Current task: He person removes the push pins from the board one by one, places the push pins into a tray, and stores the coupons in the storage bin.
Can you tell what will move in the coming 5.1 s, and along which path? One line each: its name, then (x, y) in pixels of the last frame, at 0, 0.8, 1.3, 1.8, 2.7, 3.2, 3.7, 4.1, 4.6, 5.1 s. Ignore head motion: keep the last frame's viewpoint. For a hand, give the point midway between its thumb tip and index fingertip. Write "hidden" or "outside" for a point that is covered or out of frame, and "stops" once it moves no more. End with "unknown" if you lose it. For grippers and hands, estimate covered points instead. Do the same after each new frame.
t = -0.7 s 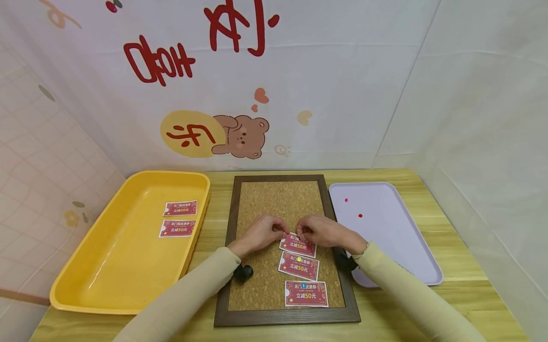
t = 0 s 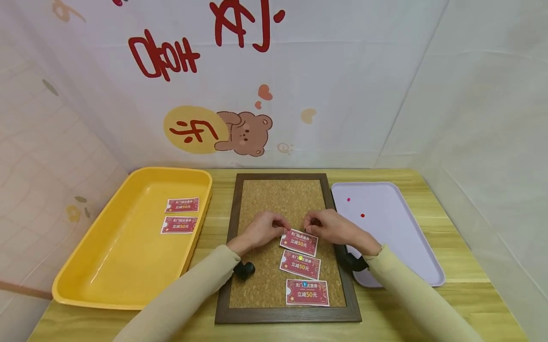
red coupon: (299, 242) (278, 220) (242, 208) (206, 210) (172, 235) (173, 240) stops
black push pin: (305, 231) (321, 213) (340, 206) (357, 208) (367, 226) stops
left hand: (288, 232) (261, 211) (222, 202) (184, 207) (149, 230) (158, 219) (232, 223) (277, 240) (291, 254) (289, 258)
right hand: (307, 231) (323, 216) (342, 209) (360, 210) (370, 228) (365, 227) (334, 235) (311, 249) (301, 258) (303, 259)

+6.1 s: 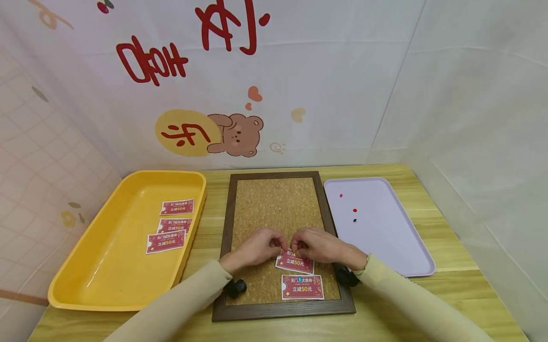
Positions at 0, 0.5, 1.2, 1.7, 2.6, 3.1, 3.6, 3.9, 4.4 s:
red coupon: (295, 260) (295, 261) (293, 258) (277, 248) (213, 232) (171, 238) (154, 249) (154, 255) (155, 256)
yellow push pin: (295, 254) (295, 253) (300, 249) (314, 238) (350, 224) (361, 225) (363, 231) stops
left hand: (282, 253) (283, 254) (281, 248) (263, 241) (193, 226) (152, 231) (136, 243) (135, 246) (156, 227)
right hand: (299, 255) (298, 256) (301, 250) (318, 240) (353, 227) (364, 227) (367, 233) (368, 235) (357, 235)

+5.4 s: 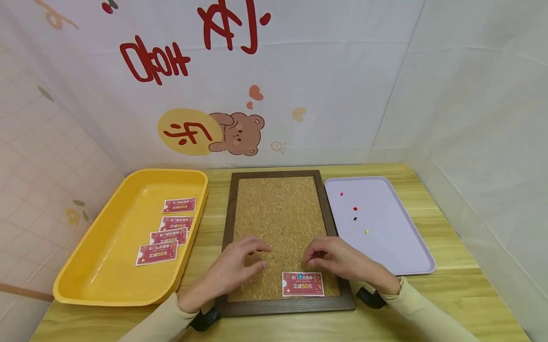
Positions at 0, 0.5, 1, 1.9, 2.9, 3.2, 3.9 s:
red coupon: (303, 284) (303, 284) (303, 284) (303, 284) (280, 265) (256, 248) (188, 223)
blue push pin: (301, 276) (301, 276) (300, 275) (300, 276) (323, 241) (342, 227) (357, 219)
left hand: (269, 261) (283, 275) (286, 280) (288, 281) (267, 255) (241, 236) (169, 214)
right hand: (308, 267) (299, 277) (301, 279) (302, 281) (324, 243) (344, 229) (361, 222)

